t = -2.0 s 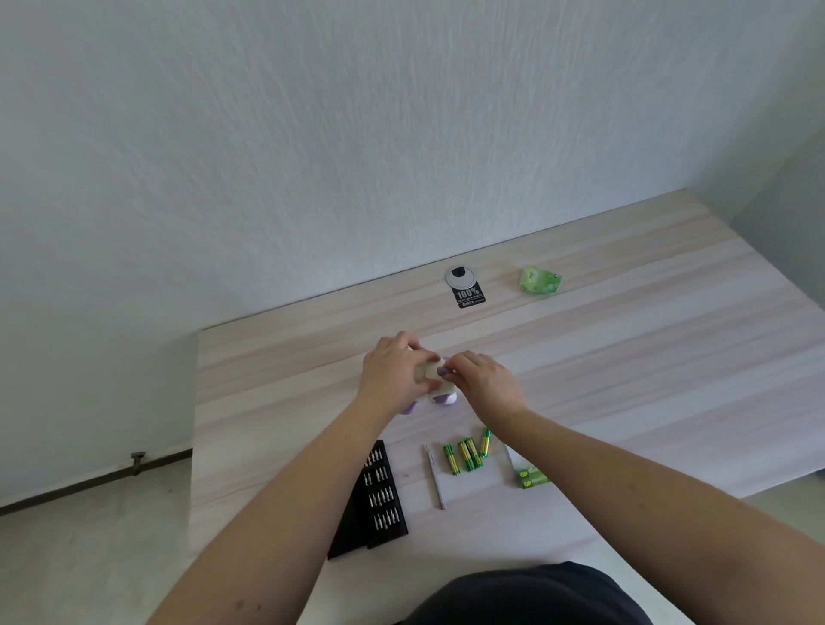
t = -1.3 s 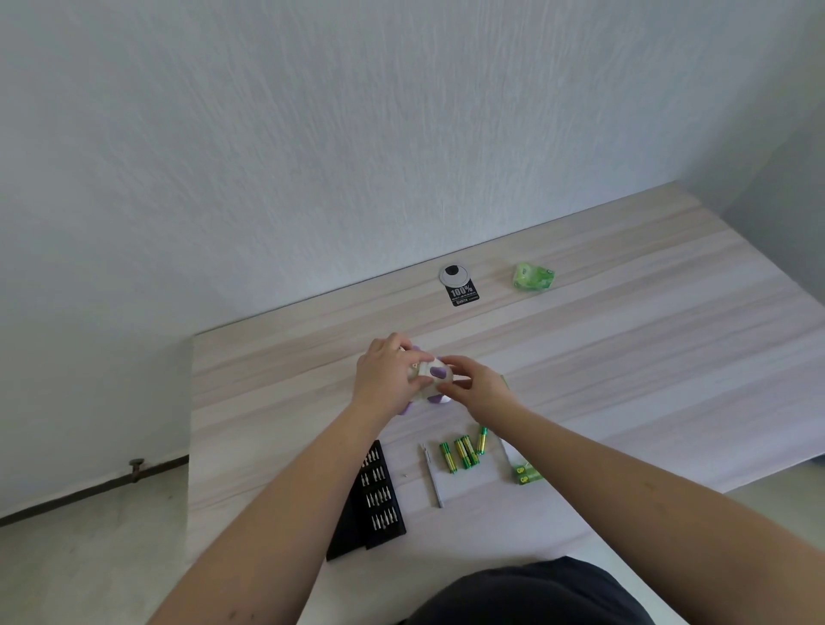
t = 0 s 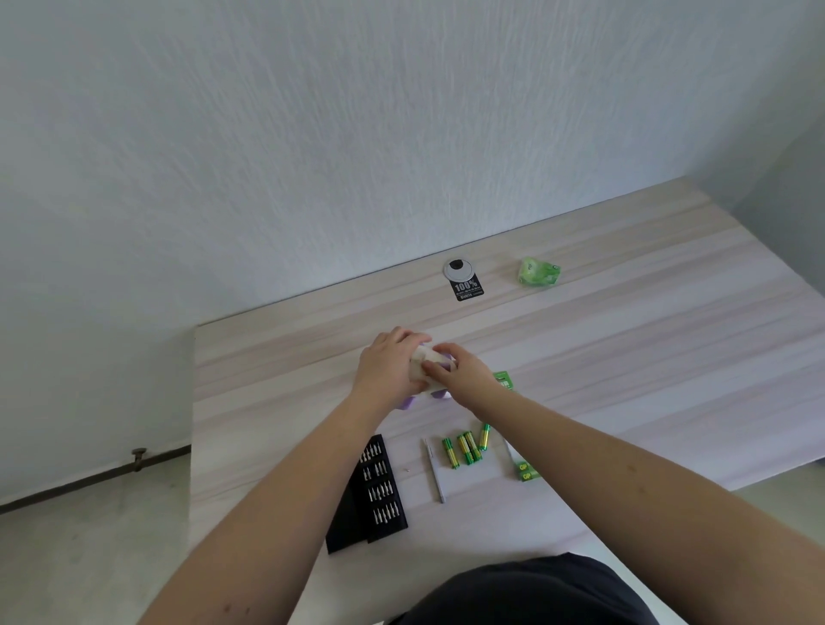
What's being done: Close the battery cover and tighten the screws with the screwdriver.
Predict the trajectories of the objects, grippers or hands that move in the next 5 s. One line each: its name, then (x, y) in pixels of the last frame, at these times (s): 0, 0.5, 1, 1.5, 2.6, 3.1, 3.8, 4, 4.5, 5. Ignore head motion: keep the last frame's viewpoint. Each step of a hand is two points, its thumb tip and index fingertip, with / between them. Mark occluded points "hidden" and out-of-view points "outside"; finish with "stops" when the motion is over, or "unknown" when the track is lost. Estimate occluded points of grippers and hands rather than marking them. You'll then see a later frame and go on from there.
white and purple toy airplane: (424, 369) (413, 370) (413, 368) (412, 367) (414, 367) (409, 378) (390, 379) stops
left hand: (430, 382)/(429, 340) (420, 389)/(405, 335) (419, 389)/(405, 345) (418, 388)/(406, 345) (419, 386)/(404, 344) (404, 397)/(397, 346) (397, 392)/(378, 339) (398, 388)/(382, 331) (399, 383)/(384, 327) (391, 384)/(371, 337)
right hand: (425, 362)/(433, 351) (420, 369)/(430, 356) (424, 364)/(431, 353) (417, 357)/(430, 354) (427, 371)/(432, 352) (434, 409)/(435, 368) (417, 397)/(418, 389) (410, 388)/(416, 384) stops

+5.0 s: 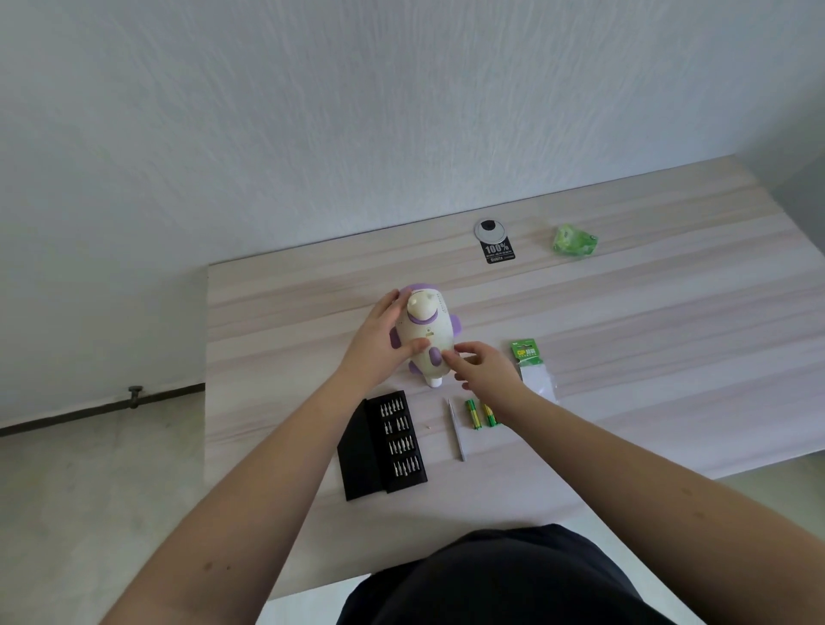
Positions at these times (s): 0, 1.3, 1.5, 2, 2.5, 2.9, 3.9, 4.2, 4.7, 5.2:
silver screwdriver: (456, 430) (452, 422) (454, 427) (458, 415) (458, 397) (405, 372) (405, 372) (394, 382) (399, 390) (406, 387)
left hand: (425, 340)/(407, 290) (431, 423)/(429, 415) (434, 420)/(430, 418) (435, 414)/(431, 416) (392, 367)/(393, 368) (351, 312)/(368, 316) (358, 316)/(384, 322) (348, 322)/(372, 331) (347, 331)/(362, 342) (347, 334)/(365, 350)
right hand: (444, 348)/(450, 347) (469, 440)/(467, 439) (475, 442)/(471, 442) (464, 424)/(470, 433) (464, 420)/(464, 424) (423, 400)/(424, 400) (431, 406)/(429, 407) (421, 417)/(421, 415) (423, 410)/(428, 405) (420, 398)/(418, 388)

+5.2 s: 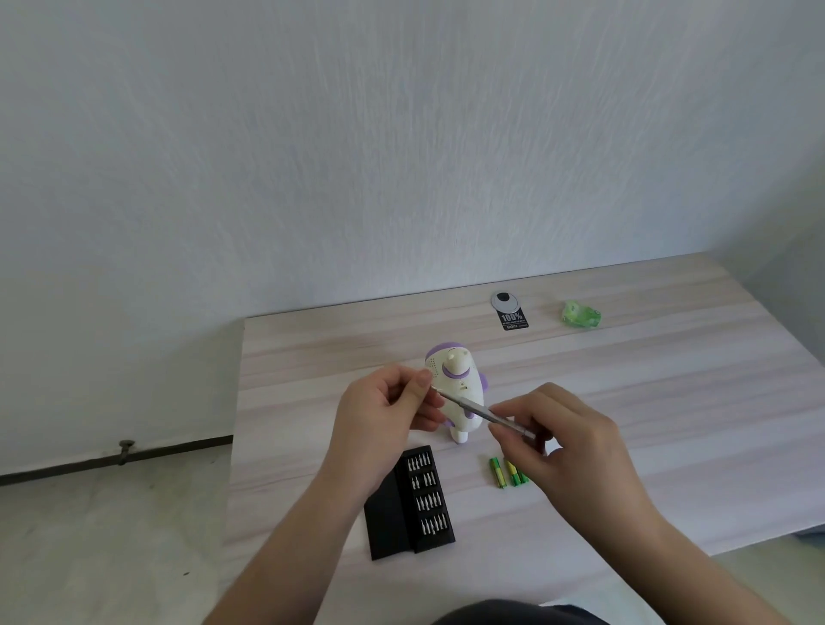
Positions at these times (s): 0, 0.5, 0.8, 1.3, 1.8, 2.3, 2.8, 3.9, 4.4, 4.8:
white and purple toy airplane: (456, 387) (456, 387) (456, 387) (456, 387) (465, 387) (467, 390) (470, 389) (478, 388) stops
silver screwdriver: (487, 415) (491, 414) (509, 414) (553, 412) (578, 395) (559, 385) (541, 381) (523, 378) stops
left hand: (422, 373)/(437, 387) (427, 377)/(438, 404) (443, 384)/(451, 411) (487, 381)/(501, 402) (456, 376)/(459, 345) (490, 406)/(476, 350) (488, 389)/(464, 352) (494, 384)/(457, 351) stops
right hand: (495, 426)/(492, 419) (499, 425)/(494, 413) (512, 424)/(511, 414) (547, 417)/(548, 410) (575, 398)/(572, 393) (555, 389)/(549, 385) (536, 380)/(535, 381) (522, 377)/(527, 383) stops

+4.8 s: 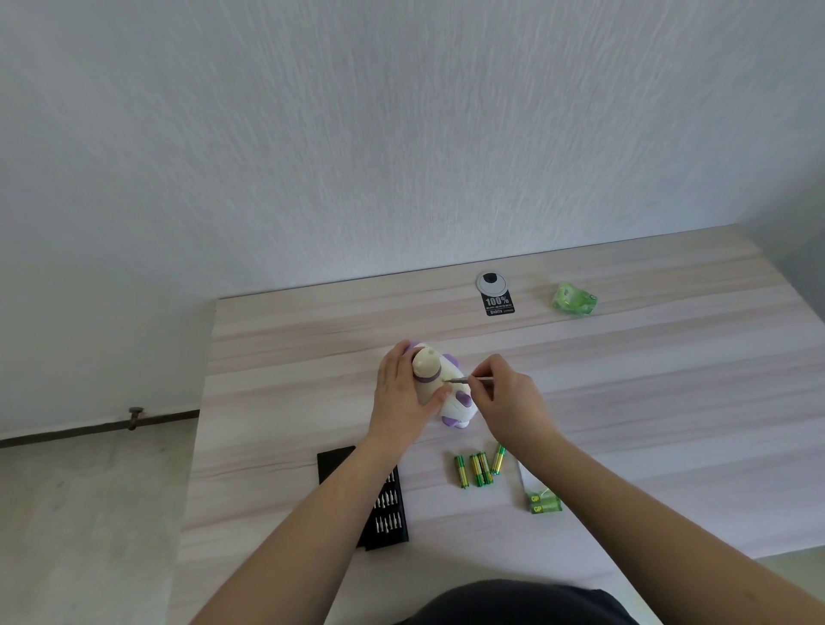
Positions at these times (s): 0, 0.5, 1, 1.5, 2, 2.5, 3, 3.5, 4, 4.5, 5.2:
silver screwdriver: (473, 380) (452, 372) (448, 372) (449, 370) (449, 376) (448, 376) (448, 373) (448, 374) hidden hidden hidden
right hand: (472, 379)/(478, 384) (458, 363)/(460, 358) (469, 372)/(456, 360) (450, 361)/(450, 352) (444, 351)/(471, 357) (449, 361)/(465, 365) (468, 375)/(458, 362) (461, 366)/(468, 368) (480, 369)/(470, 374) (444, 369)/(458, 371) (466, 363)/(462, 368)

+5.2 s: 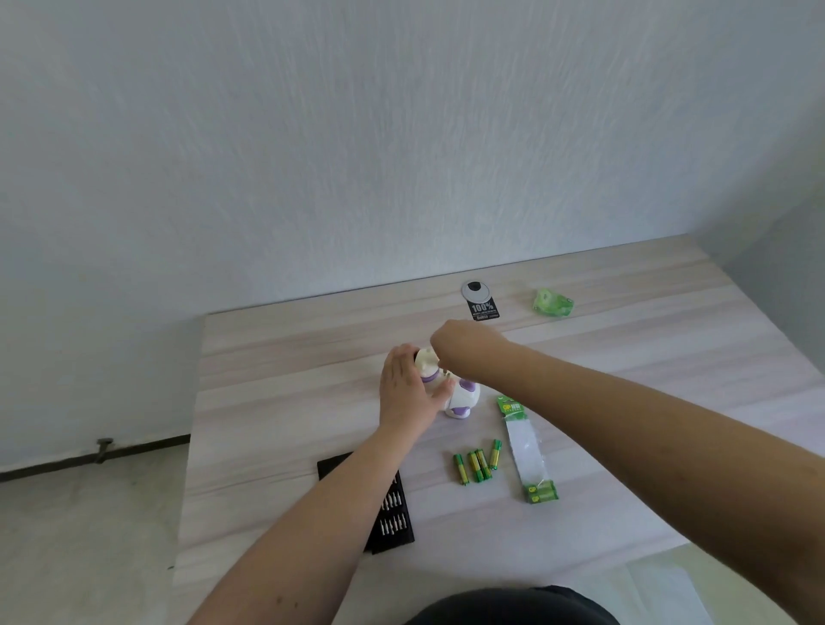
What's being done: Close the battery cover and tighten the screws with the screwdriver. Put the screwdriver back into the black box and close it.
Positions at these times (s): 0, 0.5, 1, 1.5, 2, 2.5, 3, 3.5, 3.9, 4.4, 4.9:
white and purple toy airplane: (446, 383) (446, 384) (445, 384) (439, 389) (437, 389) (436, 387) (412, 368) (395, 358) stops
silver screwdriver: hidden hidden (478, 386) (443, 472) (437, 465) (426, 479) (426, 479) (426, 479) (422, 463) (409, 481) (417, 494)
left hand: (450, 378)/(421, 357) (450, 383)/(421, 359) (448, 385)/(420, 360) (441, 390)/(417, 357) (424, 408)/(415, 347) (414, 410)/(419, 350) (395, 389)/(392, 339) (384, 384)/(372, 339) (384, 387)/(369, 335) (375, 441)/(379, 451) (416, 476)/(419, 475)
right hand: (464, 359)/(461, 363) (480, 374)/(466, 365) (503, 378)/(493, 384) (458, 479)/(461, 482) (460, 483)/(454, 476) (488, 408)/(476, 409) (447, 371)/(453, 364) (437, 399)/(441, 393) (441, 473)/(439, 469) (411, 479)/(415, 479) (422, 484)/(426, 485)

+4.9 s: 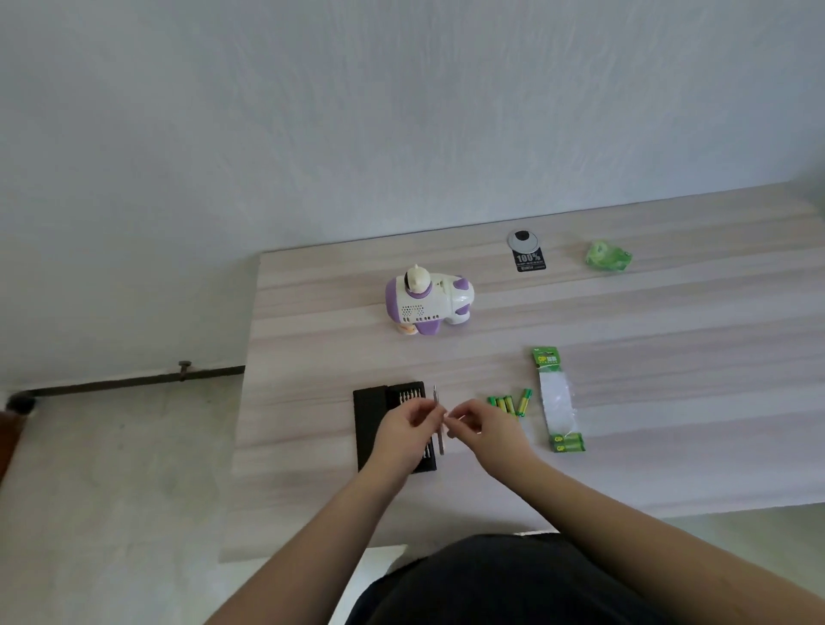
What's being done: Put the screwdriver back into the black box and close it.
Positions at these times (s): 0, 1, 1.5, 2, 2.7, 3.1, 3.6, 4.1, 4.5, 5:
silver screwdriver: (438, 425) (397, 440) (361, 437) (368, 415) (371, 408) (363, 399) stops
left hand: (441, 410)/(444, 410) (412, 441)/(412, 441) (387, 425)/(383, 418) (394, 413)/(391, 414) (398, 411)/(391, 413) (396, 416)/(390, 413) (396, 417)/(390, 413) (398, 414)/(391, 413) (412, 411)/(391, 407) (416, 412)/(394, 405)
right hand: (445, 417)/(449, 419) (411, 415)/(414, 422) (420, 408)/(418, 409) (422, 411)/(421, 411) (424, 404)/(422, 404) (417, 407)/(417, 405) (412, 406)/(414, 407) (417, 407)/(420, 409) (420, 409)/(426, 407) (422, 407)/(427, 404)

